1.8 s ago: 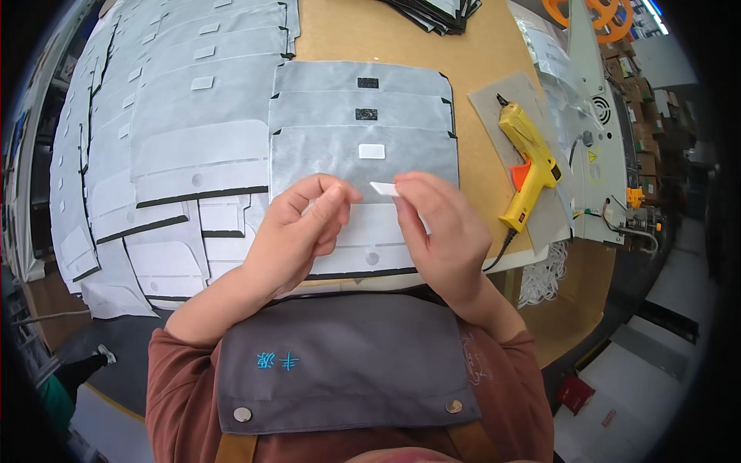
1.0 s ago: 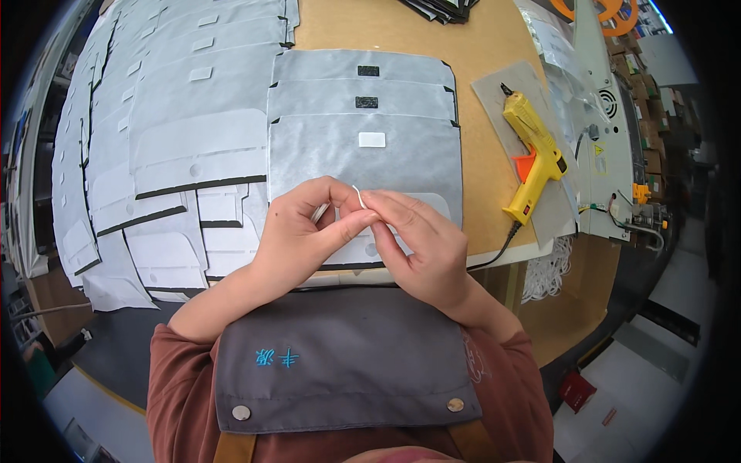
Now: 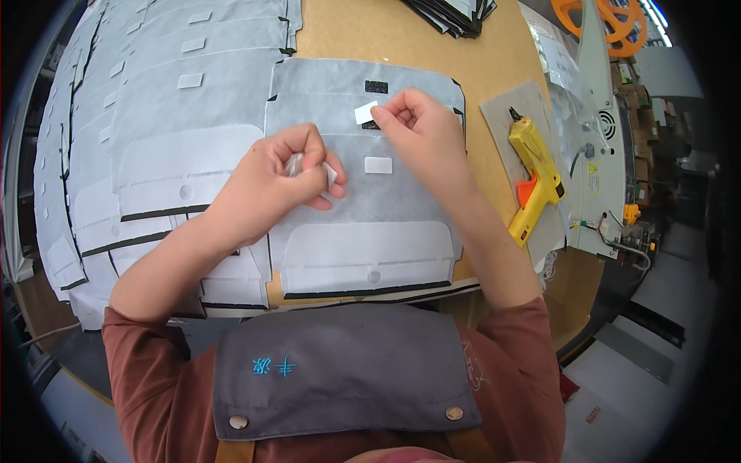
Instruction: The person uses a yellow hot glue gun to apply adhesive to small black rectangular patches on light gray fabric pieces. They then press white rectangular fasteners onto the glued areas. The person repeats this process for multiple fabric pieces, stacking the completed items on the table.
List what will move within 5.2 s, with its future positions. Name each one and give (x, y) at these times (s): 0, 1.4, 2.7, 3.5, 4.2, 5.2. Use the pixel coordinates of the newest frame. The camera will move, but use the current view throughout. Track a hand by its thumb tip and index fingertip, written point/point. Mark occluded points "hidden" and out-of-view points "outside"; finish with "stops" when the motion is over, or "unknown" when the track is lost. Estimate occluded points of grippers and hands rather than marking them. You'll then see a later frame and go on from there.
yellow hot glue gun: (538, 171) (538, 171) (538, 171) (540, 163) (639, 167) (563, 114)
left hand: (324, 171)/(310, 172) (342, 142)/(368, 124) (339, 143)/(366, 119) (342, 150)/(370, 123) (411, 272)/(412, 247) (325, 235)/(331, 213)
right hand: (378, 114)/(390, 122) (392, 157)/(387, 124) (387, 160)/(394, 120) (529, 195)/(533, 189) (606, 210)/(611, 188) (556, 169)/(537, 118)

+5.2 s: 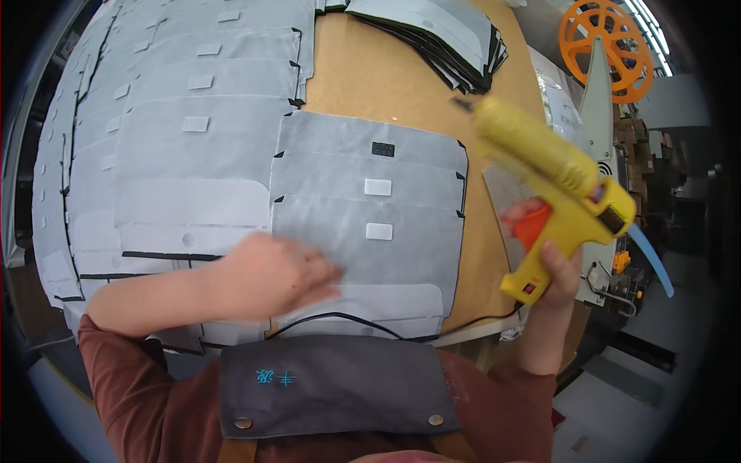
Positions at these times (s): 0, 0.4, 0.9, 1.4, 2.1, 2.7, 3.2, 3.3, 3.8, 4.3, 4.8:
yellow hot glue gun: (564, 191) (484, 198) (479, 198) (484, 197) (487, 195) (487, 201) (486, 205) (489, 206) (484, 202) (477, 193) (489, 198)
left hand: (325, 292)/(332, 272) (307, 209)/(327, 168) stops
right hand: (550, 247)/(538, 191) (476, 247)/(472, 200) (472, 246)/(468, 201) (477, 242)/(473, 201) (484, 235)/(475, 200) (484, 240)/(475, 204) (482, 243)/(476, 206) (484, 244)/(478, 207) (479, 241)/(474, 203) (474, 233)/(469, 195) (485, 236)/(478, 203)

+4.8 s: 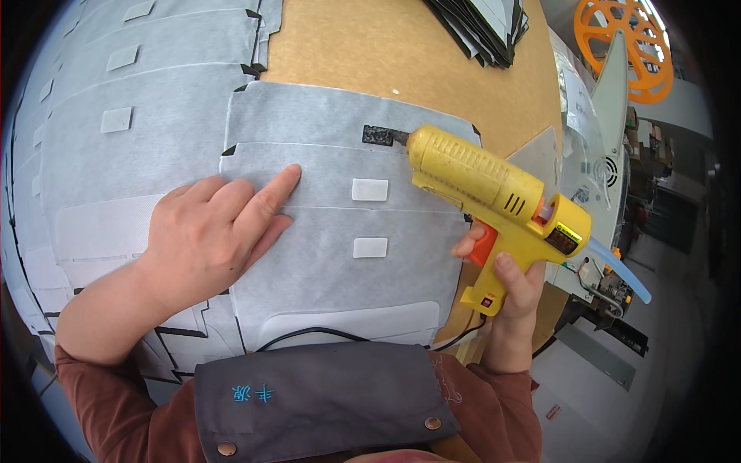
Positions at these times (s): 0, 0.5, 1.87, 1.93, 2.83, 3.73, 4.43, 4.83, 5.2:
yellow hot glue gun: (507, 208) (499, 204) (506, 215) (506, 215) (496, 214) (511, 200) (537, 229) stops
white rectangular fastener: hidden hidden hidden hidden hidden hidden (300, 338) (385, 339) (407, 188)
right hand: (499, 257)/(490, 208) (490, 255)/(484, 201) (498, 262)/(489, 213) (497, 262)/(489, 213) (484, 264)/(479, 209) (526, 246)/(492, 211) (539, 252)/(521, 256) (400, 332)/(419, 312) (421, 204)/(422, 201)

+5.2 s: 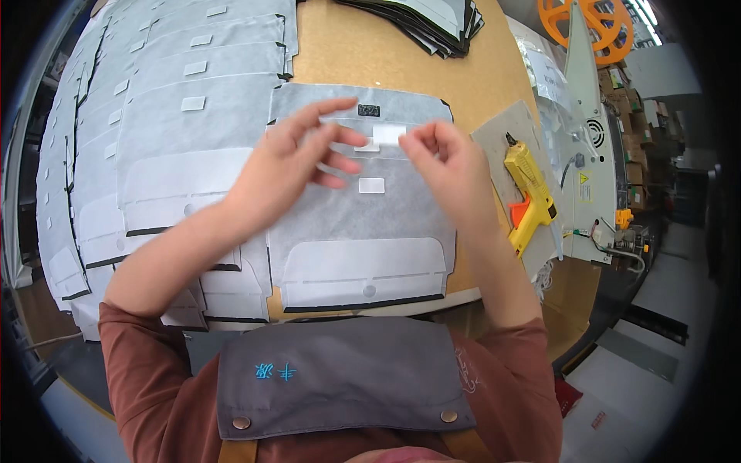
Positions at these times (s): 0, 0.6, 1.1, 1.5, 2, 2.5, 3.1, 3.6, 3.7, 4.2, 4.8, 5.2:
white rectangular fastener: (367, 146) (367, 146) (367, 146) (367, 146) (367, 146) (367, 146) (367, 146) (367, 146) (367, 146) (367, 146) (366, 122) (159, 4)
white rectangular fastener: (389, 134) (372, 108) (373, 109) (371, 110) (370, 110) (368, 110) (372, 108) (372, 108) (372, 108) (373, 99) (376, 83) (225, 16)
set of three gray fabric pieces with fasteners: (365, 197) (365, 197) (365, 197) (365, 197) (365, 197) (365, 197) (365, 197) (365, 197) (365, 197) (362, 192) (336, 181) (151, 54)
left hand: (340, 130)/(353, 112) (345, 124)/(363, 108) (346, 123)/(367, 105) (344, 126)/(365, 110) (341, 127)/(365, 111) (335, 128)/(361, 113) (342, 121)/(359, 98) (261, 106)/(261, 116) (252, 108)/(255, 114) (266, 98)/(274, 104) (276, 149)/(254, 162) (111, 28)/(105, 32)
right hand: (401, 144)/(405, 146) (380, 111)/(389, 117) (397, 119)/(396, 104) (405, 138)/(383, 114) (405, 136)/(380, 116) (396, 135)/(373, 114) (522, 222)/(540, 216) (445, 181)/(454, 160) (392, 106)/(399, 84) (370, 104)/(386, 93) (414, 103)/(427, 64) (392, 193)/(392, 160)

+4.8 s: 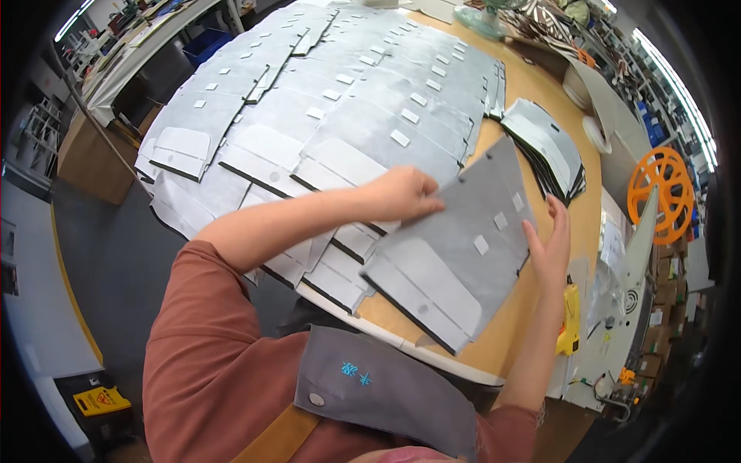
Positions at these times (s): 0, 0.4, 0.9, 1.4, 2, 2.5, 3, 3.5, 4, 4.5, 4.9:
white rectangular fastener: (500, 221) (405, 48) (348, 35) stops
white rectangular fastener: (518, 201) (435, 95) (357, 28) stops
set of three gray fabric pieces with fasteners: (457, 249) (373, 73) (335, 47) stops
gray fabric piece with black patch: (544, 139) (544, 139) (544, 139) (542, 139) (483, 223) (487, 214) (487, 214) (487, 214) (487, 214) (487, 214) (482, 224)
gray fabric piece with black patch: hidden hidden hidden hidden (563, 142) (546, 147) (546, 146) (594, 126) (467, 270) (452, 265) (452, 266)
left hand: (441, 205)/(418, 204) (360, 28)/(349, 26) (323, 20)/(325, 26) (358, 186)/(382, 190) (354, 178)/(353, 204) (350, 184)/(352, 199) (352, 191)/(354, 204) (349, 183)/(349, 201) (388, 210)/(383, 242) (390, 210)/(392, 191) (387, 215)/(400, 187)
right hand: (525, 225)/(543, 204) (481, 279)/(493, 256) (511, 214)/(522, 196) (519, 145)/(525, 137) (475, 219)/(489, 200) (510, 143)/(527, 129) (513, 140)/(524, 131) (586, 115)/(590, 116) (451, 229)/(454, 234) (478, 247)/(485, 250) (481, 246)/(503, 240)

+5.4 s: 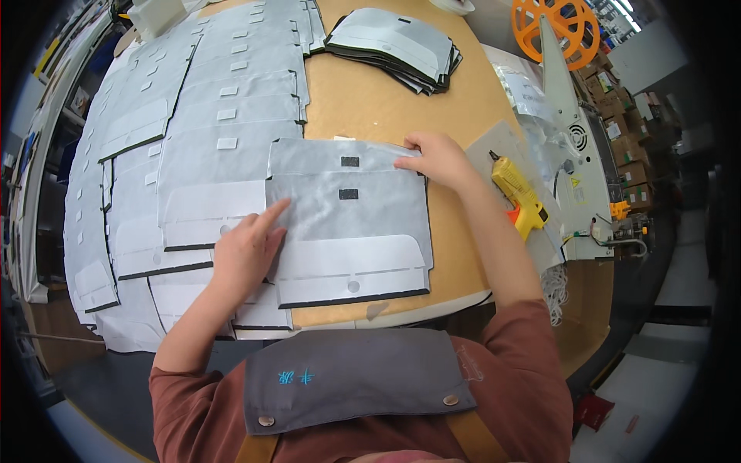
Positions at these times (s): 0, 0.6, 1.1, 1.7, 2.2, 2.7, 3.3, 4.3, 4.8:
gray fabric piece with black patch: (350, 237) (340, 219) (340, 219) (340, 219) (340, 219) (349, 206) (352, 199) (350, 195) (356, 183)
gray fabric piece with black patch: (393, 41) (389, 39) (394, 14) (350, 274) (355, 264) (354, 265) (354, 268) (359, 269) (373, 256)
left hand: (275, 234)/(279, 204) (281, 241)/(285, 217) (283, 236)/(284, 210) (286, 247)/(288, 255) (283, 243)/(267, 209) (278, 201)/(273, 174) (284, 178)/(270, 162) (312, 257)/(323, 238) (326, 268)/(330, 261)
right hand: (395, 165)/(410, 156) (364, 59)/(376, 43) (408, 26)/(398, 18) (369, 328)/(355, 312) (389, 210)/(399, 199) (395, 179)/(407, 165) (406, 175)/(423, 163) (409, 198)/(422, 144) (505, 210)/(522, 206)

